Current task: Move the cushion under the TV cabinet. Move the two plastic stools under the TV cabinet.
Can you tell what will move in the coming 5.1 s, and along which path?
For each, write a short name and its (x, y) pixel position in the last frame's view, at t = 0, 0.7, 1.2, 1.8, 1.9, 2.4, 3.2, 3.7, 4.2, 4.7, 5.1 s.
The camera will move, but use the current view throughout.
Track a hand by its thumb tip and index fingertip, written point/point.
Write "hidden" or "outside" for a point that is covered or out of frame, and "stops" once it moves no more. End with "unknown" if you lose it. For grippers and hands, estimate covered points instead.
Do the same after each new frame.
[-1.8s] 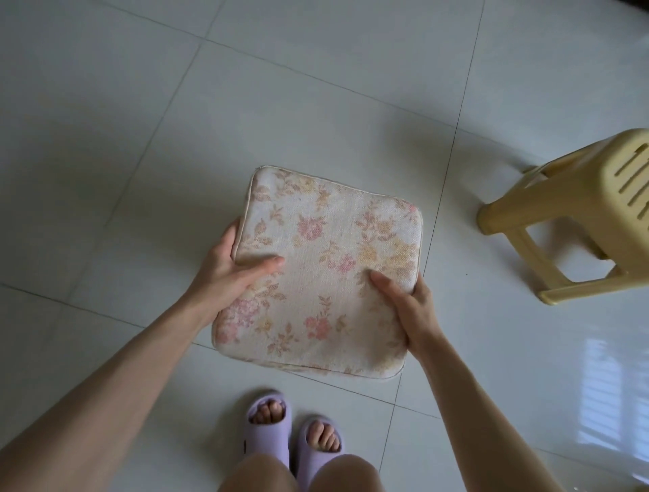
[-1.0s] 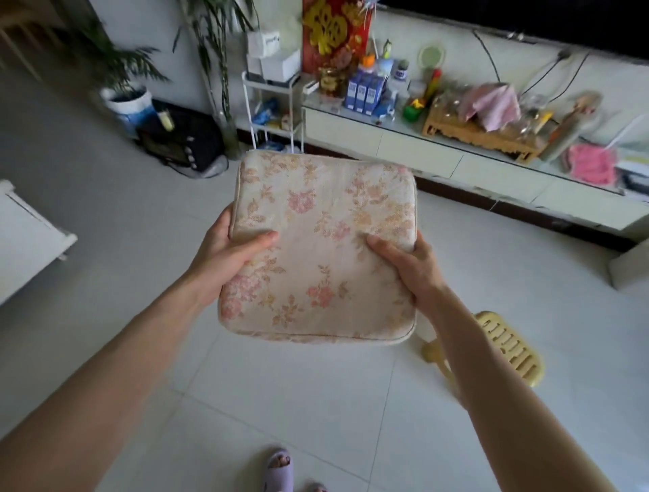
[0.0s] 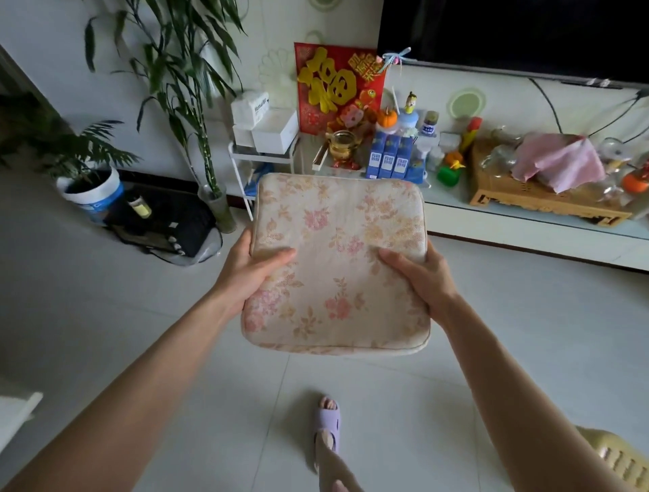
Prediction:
floral cushion: (338, 264) (314, 215) (320, 237) (321, 258) stops
left hand: (297, 250)/(279, 224) (289, 192)/(282, 178) (301, 217)/(295, 207) (307, 245)/(303, 234) (307, 246)/(302, 235) (309, 245)/(301, 237) (316, 172)/(309, 162) (372, 186)/(380, 164) (540, 373)/(560, 333) outside outside
right hand: (380, 251)/(393, 233) (334, 191)/(342, 192) (337, 214)/(341, 216) (334, 240)/(337, 241) (333, 242)/(336, 243) (334, 244)/(339, 243) (349, 184)/(364, 184) (408, 205)/(429, 208) (604, 433)/(636, 450) outside outside

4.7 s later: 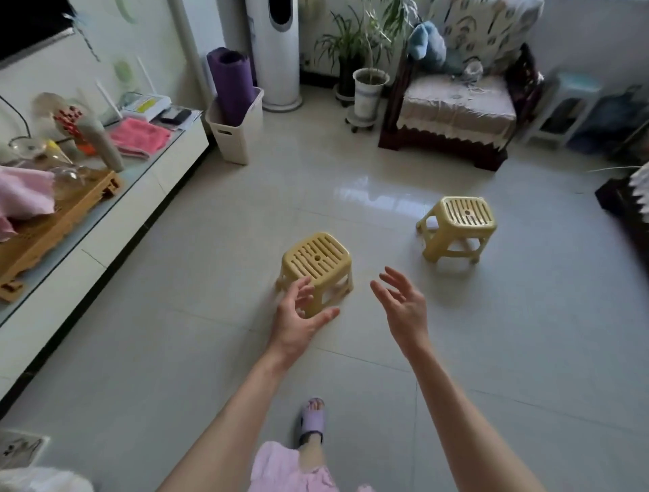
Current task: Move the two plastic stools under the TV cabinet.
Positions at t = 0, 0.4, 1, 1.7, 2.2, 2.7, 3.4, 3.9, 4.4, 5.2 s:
yellow plastic stool: (317, 268) (317, 268) (317, 268) (317, 268) (320, 271) (312, 262) (255, 244) (166, 303) (104, 356) (108, 396)
left hand: (338, 307)/(316, 275) (342, 227)/(321, 210) (327, 184)/(302, 186) (314, 224)/(292, 234) (310, 261)/(284, 269) (302, 251)/(274, 263) (249, 236)/(213, 255) (135, 310)/(82, 346) (40, 379)/outside (57, 420)/(18, 447)
right hand: (372, 281)/(384, 266) (367, 208)/(375, 199) (340, 171)/(340, 167) (327, 215)/(327, 214) (326, 245)/(329, 232) (318, 231)/(318, 215) (262, 196)/(250, 175) (159, 255)/(147, 227) (77, 316)/(73, 286) (81, 371)/(79, 346)

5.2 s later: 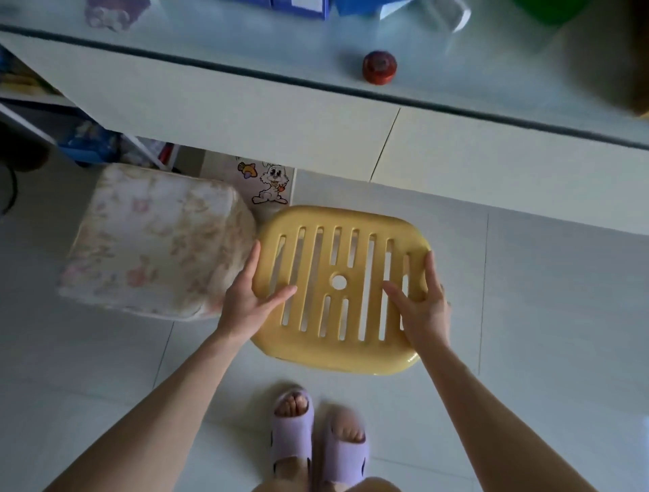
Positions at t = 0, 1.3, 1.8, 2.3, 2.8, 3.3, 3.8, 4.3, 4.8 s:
left hand: (297, 284)/(256, 236) (322, 320)/(261, 245) unknown
right hand: (384, 280)/(431, 249) (399, 294)/(448, 260) unknown

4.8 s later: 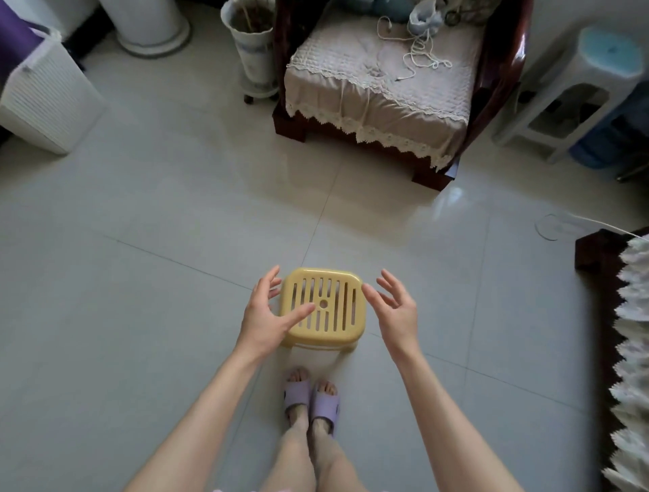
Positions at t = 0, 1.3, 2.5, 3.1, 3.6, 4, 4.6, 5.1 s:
yellow plastic stool: (323, 307) (316, 297) outside outside outside outside outside outside
left hand: (313, 304)/(279, 264) (291, 296)/(261, 273) outside unknown
right hand: (363, 285)/(380, 268) (338, 288)/(362, 266) outside outside outside outside outside outside

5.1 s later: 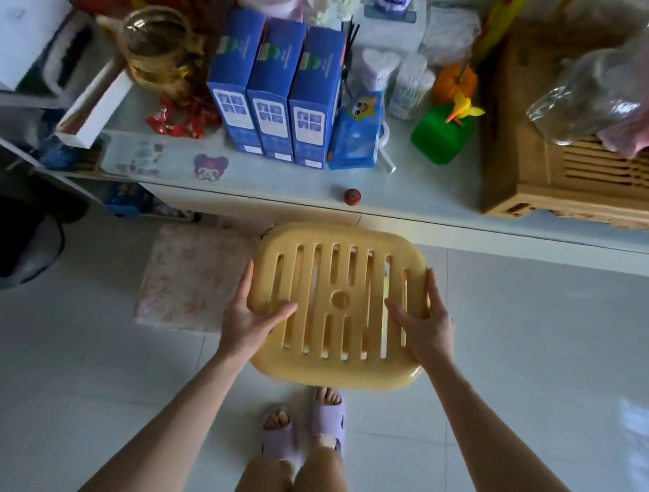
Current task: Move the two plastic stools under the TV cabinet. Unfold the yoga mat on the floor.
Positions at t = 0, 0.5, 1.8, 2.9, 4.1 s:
yellow plastic stool: (340, 303) (333, 299) (327, 296) (404, 487) hidden
left hand: (298, 306)/(252, 257) (303, 299)/(268, 263) (299, 294)/(268, 264) (539, 430)/(358, 193) unknown
right hand: (387, 297)/(429, 264) (366, 297)/(400, 271) (358, 293)/(389, 272) outside unknown

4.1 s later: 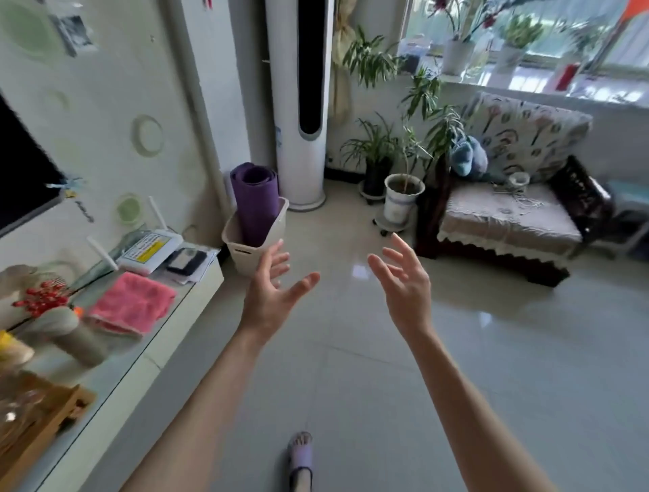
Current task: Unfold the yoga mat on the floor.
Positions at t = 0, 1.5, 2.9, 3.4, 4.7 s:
rolled purple yoga mat: (257, 201) (257, 201) (261, 204) (263, 213) (245, 153)
left hand: (317, 275)/(286, 238) (285, 125)/(265, 123) (250, 159)/(239, 180) (252, 182)/(244, 190) (268, 109)/(261, 111)
right hand: (370, 256)/(391, 232) (298, 114)/(300, 111) (245, 151)/(241, 154) (248, 166)/(245, 167) (252, 88)/(253, 95)

